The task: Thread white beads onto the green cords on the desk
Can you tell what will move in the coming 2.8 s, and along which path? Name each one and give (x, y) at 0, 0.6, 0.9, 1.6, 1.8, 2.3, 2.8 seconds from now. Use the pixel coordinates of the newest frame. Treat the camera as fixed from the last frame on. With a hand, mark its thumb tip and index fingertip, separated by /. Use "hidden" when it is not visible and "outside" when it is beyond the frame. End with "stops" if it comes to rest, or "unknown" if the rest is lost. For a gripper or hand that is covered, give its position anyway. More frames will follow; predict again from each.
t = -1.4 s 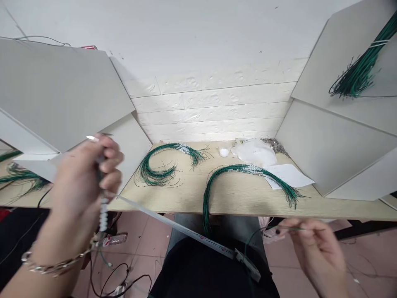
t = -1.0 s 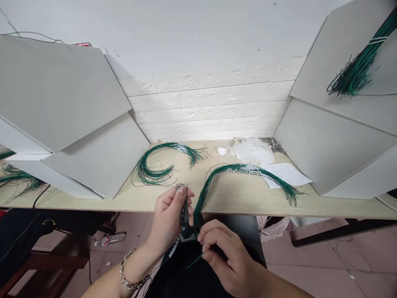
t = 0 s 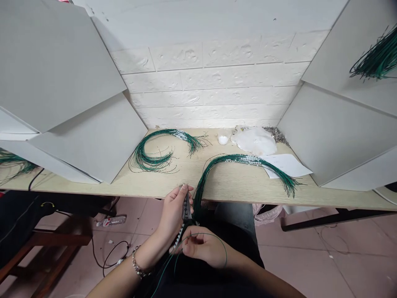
tape measure: (187, 215) (184, 216) (183, 221) (181, 218) (181, 218) (181, 224) (182, 225)
single green cord with white beads: (179, 237) (181, 224) (211, 185) (188, 143) (185, 137) (192, 158) (192, 158)
left hand: (188, 185)/(192, 190) (178, 182)/(184, 185) (174, 185)/(180, 187) (173, 185)/(178, 189) (173, 184)/(177, 189) (168, 187)/(172, 190) (149, 185)/(155, 186)
right hand: (183, 252)/(186, 252) (182, 256)/(183, 255) (216, 210)/(215, 214) unknown

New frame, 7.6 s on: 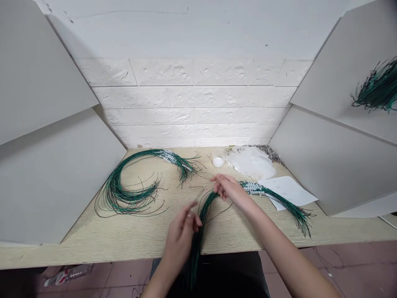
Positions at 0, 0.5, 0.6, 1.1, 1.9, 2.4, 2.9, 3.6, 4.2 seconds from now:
single green cord with white beads: (205, 176) (191, 169) (191, 169) (206, 165) (212, 168) (212, 170) (213, 172) (211, 172) (212, 165)
left hand: (191, 214)/(196, 204) (165, 224)/(146, 213) (165, 233)/(131, 222) (206, 161)/(208, 166) (215, 177)/(212, 183) (215, 176)/(213, 183) (216, 176)/(214, 183) (215, 173)/(212, 181) (207, 168)/(211, 170)
right hand: (216, 174)/(211, 182) (199, 175)/(200, 176) (200, 173)/(200, 176) (206, 165)/(205, 170) (217, 161)/(214, 164) (216, 161)/(213, 166) (213, 166)/(211, 170) (211, 169)/(209, 171) (227, 157)/(222, 158)

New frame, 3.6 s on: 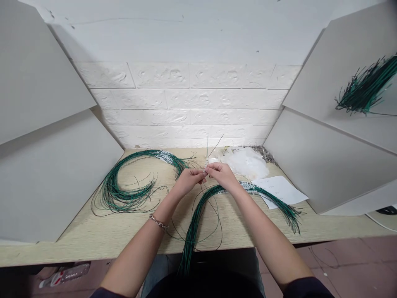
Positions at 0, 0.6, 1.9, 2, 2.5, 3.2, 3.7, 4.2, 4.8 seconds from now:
single green cord with white beads: (205, 171) (206, 165) (162, 134) (173, 127) (122, 109) (181, 182) (193, 160) (214, 142) (204, 108)
left hand: (208, 173)/(206, 181) (202, 168)/(205, 170) (94, 166)/(99, 166) (95, 174)/(101, 174) (86, 164)/(107, 159) (176, 188)/(177, 184) (108, 183)/(115, 179) (74, 204)/(87, 180) (107, 198)/(114, 210)
right hand: (205, 169)/(204, 171) (220, 157)/(216, 158) (221, 111)/(220, 111) (239, 95)/(238, 96) (207, 167)/(203, 169) (193, 182)/(190, 183) (234, 151)/(230, 153) (318, 103)/(307, 119) (303, 42)/(290, 49)

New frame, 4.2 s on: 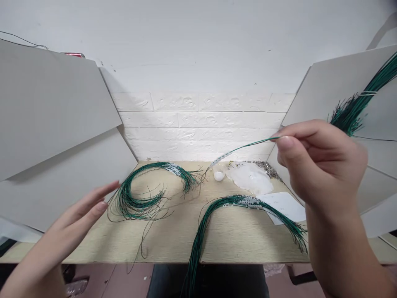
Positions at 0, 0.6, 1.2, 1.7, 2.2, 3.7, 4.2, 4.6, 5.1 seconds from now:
single green cord with white beads: (220, 158) (213, 132) (166, 161) (158, 147) (172, 167) hidden hidden hidden hidden
bundle of green beaded cords: (237, 200) (237, 200) (237, 200) (237, 200) (237, 200) (237, 200) (238, 199) (235, 197) (234, 183)
left hand: (112, 202)/(118, 185) (136, 198)/(139, 210) (122, 186)/(126, 184) (120, 190)/(120, 188) (171, 163)/(172, 161) unknown
right hand: (283, 137)/(279, 146) (285, 87)/(278, 89) (188, 161)/(187, 162) (180, 154)/(178, 155) (175, 164)/(174, 167) unknown

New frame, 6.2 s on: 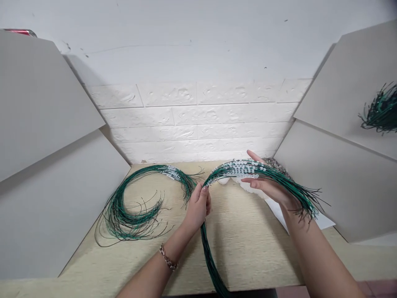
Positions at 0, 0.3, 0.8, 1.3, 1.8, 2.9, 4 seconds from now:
bundle of green beaded cords: (233, 168) (232, 172) (225, 184) (217, 202) (214, 187) (209, 180) (212, 183)
left hand: (209, 186)/(206, 196) (217, 191)/(213, 197) (215, 196)/(216, 200) (204, 207)/(202, 210) (203, 195)/(202, 197) (194, 186)/(194, 186) (197, 192)/(202, 186)
right hand: (249, 182)/(249, 153) (252, 160)/(240, 158) (240, 180)/(236, 172) (247, 186)/(241, 182) (241, 187)/(239, 187) (243, 181)/(242, 183) (231, 182)/(228, 180)

